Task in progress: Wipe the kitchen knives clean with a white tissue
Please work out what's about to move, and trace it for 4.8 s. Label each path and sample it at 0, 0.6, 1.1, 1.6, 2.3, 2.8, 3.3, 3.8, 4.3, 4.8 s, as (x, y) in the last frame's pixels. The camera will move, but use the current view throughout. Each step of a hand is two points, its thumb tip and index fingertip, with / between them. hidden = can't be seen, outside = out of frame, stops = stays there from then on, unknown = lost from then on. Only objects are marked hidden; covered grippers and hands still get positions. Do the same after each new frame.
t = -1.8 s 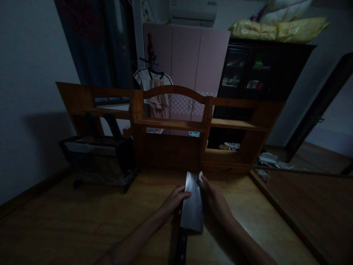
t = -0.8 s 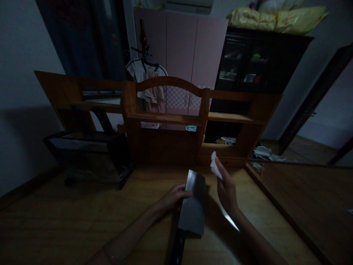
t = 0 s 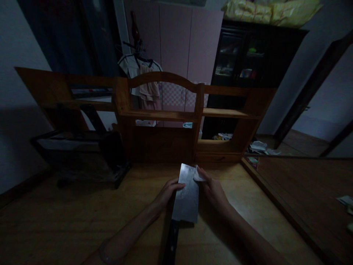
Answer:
white tissue: (198, 175) (188, 178) (195, 172) (188, 173) (199, 166) (190, 172) (189, 169) (191, 173) (192, 169) (189, 176)
left hand: (185, 185)/(188, 183) (183, 185)/(187, 181) (184, 186)/(188, 183) (186, 186)/(190, 178) (186, 186)/(190, 184) (186, 186)/(190, 183) (187, 188)/(189, 183) (186, 186)/(189, 184) (186, 187)/(190, 181) (189, 192)/(190, 182)
right hand: (206, 183)/(199, 167) (189, 193)/(181, 176) (197, 182)/(194, 167) (189, 186)/(184, 170) (198, 176)/(200, 162) (190, 184)/(188, 168) (191, 183)/(190, 165) (192, 182)/(190, 169) (193, 182)/(193, 164) (191, 185)/(187, 170)

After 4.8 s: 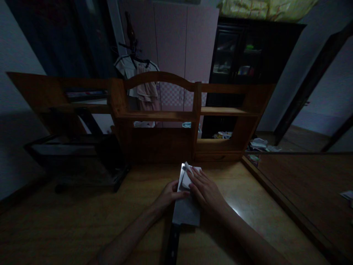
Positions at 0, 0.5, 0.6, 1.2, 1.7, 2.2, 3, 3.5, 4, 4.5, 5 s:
steel cleaver with black handle: (186, 206) (186, 199) (186, 199) (183, 201) (181, 204) (183, 202) (183, 202) (181, 204) (183, 202) (179, 207) (184, 202)
white tissue: (189, 177) (199, 166) (196, 167) (182, 185) (177, 187) (187, 181) (184, 184) (179, 186) (186, 184) (177, 188) (190, 177)
left hand: (190, 193)/(190, 183) (179, 176)/(187, 175) (178, 174)/(187, 173) (175, 172)/(188, 175) (176, 173)/(187, 176) (176, 172)/(188, 173) (176, 173)/(187, 174) (176, 174)/(187, 176) (175, 173)/(187, 174) (176, 174)/(185, 177) (175, 173)/(188, 175)
right hand: (192, 186)/(187, 171) (203, 176)/(201, 162) (200, 179)/(197, 163) (185, 194)/(180, 178) (182, 200)/(177, 179) (189, 188)/(186, 173) (187, 192)/(182, 176) (183, 198)/(179, 178) (189, 188)/(185, 177) (180, 202)/(175, 181) (192, 184)/(190, 170)

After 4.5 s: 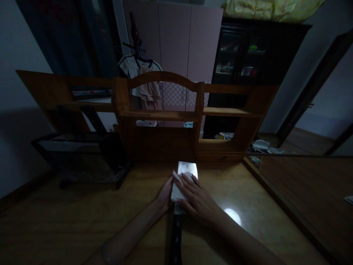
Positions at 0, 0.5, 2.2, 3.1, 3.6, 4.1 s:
white tissue: (179, 187) (192, 177) (183, 184) (186, 188) (187, 188) (186, 184)
left hand: (178, 173)/(187, 176) (177, 172)/(189, 174) (178, 173)/(188, 174) (183, 188)/(185, 180) stops
right hand: (181, 200)/(177, 180) (193, 183)/(192, 169) (187, 195)/(181, 178) unknown

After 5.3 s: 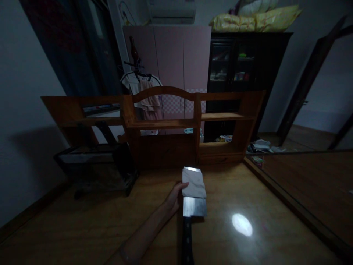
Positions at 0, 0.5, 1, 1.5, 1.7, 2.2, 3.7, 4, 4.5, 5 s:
steel cleaver with black handle: (193, 203) (193, 204) (193, 205) (190, 204) (193, 204) (188, 209) (192, 203) (188, 208) (191, 203) (189, 209)
white tissue: (194, 184) (193, 184) (193, 185) (190, 181) (193, 178) (183, 192) (195, 174) (183, 192) (197, 183) (184, 191)
left hand: (190, 185)/(192, 184) (188, 185)/(192, 184) (190, 185)/(192, 183) (184, 178)/(190, 177) (184, 177)/(192, 176) (182, 178)/(190, 181) stops

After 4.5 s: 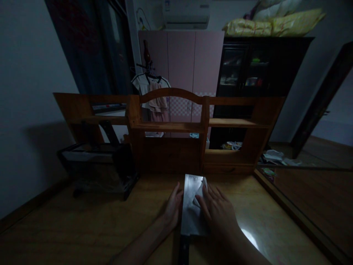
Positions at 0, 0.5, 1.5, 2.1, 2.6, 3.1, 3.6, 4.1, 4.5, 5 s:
white tissue: (200, 194) (184, 203) (197, 187) (189, 202) (196, 198) (182, 207) (195, 201) (192, 194) (188, 205) (206, 193)
right hand: (198, 199)/(199, 186) (186, 218)/(183, 193) (198, 199)/(198, 181) (190, 211)/(187, 191) (196, 202)/(197, 189) (185, 221)/(181, 196) (195, 204)/(193, 192) (195, 206)/(193, 186) (189, 214)/(185, 194) (200, 198)/(202, 194)

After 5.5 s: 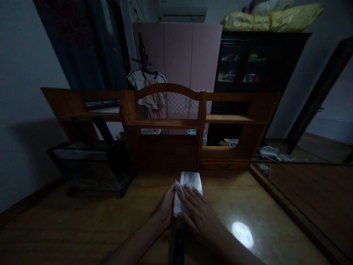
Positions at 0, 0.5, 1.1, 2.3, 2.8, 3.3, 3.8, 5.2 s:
white tissue: (180, 199) (188, 198) (188, 186) (201, 178) (182, 194) (190, 189) (201, 185) (196, 179)
right hand: (181, 216)/(178, 190) (187, 205)/(185, 189) (190, 202)/(188, 180) (194, 193)/(203, 173) (183, 208)/(181, 185) (188, 201)/(188, 182) (200, 189)/(201, 178) (196, 192)/(196, 176)

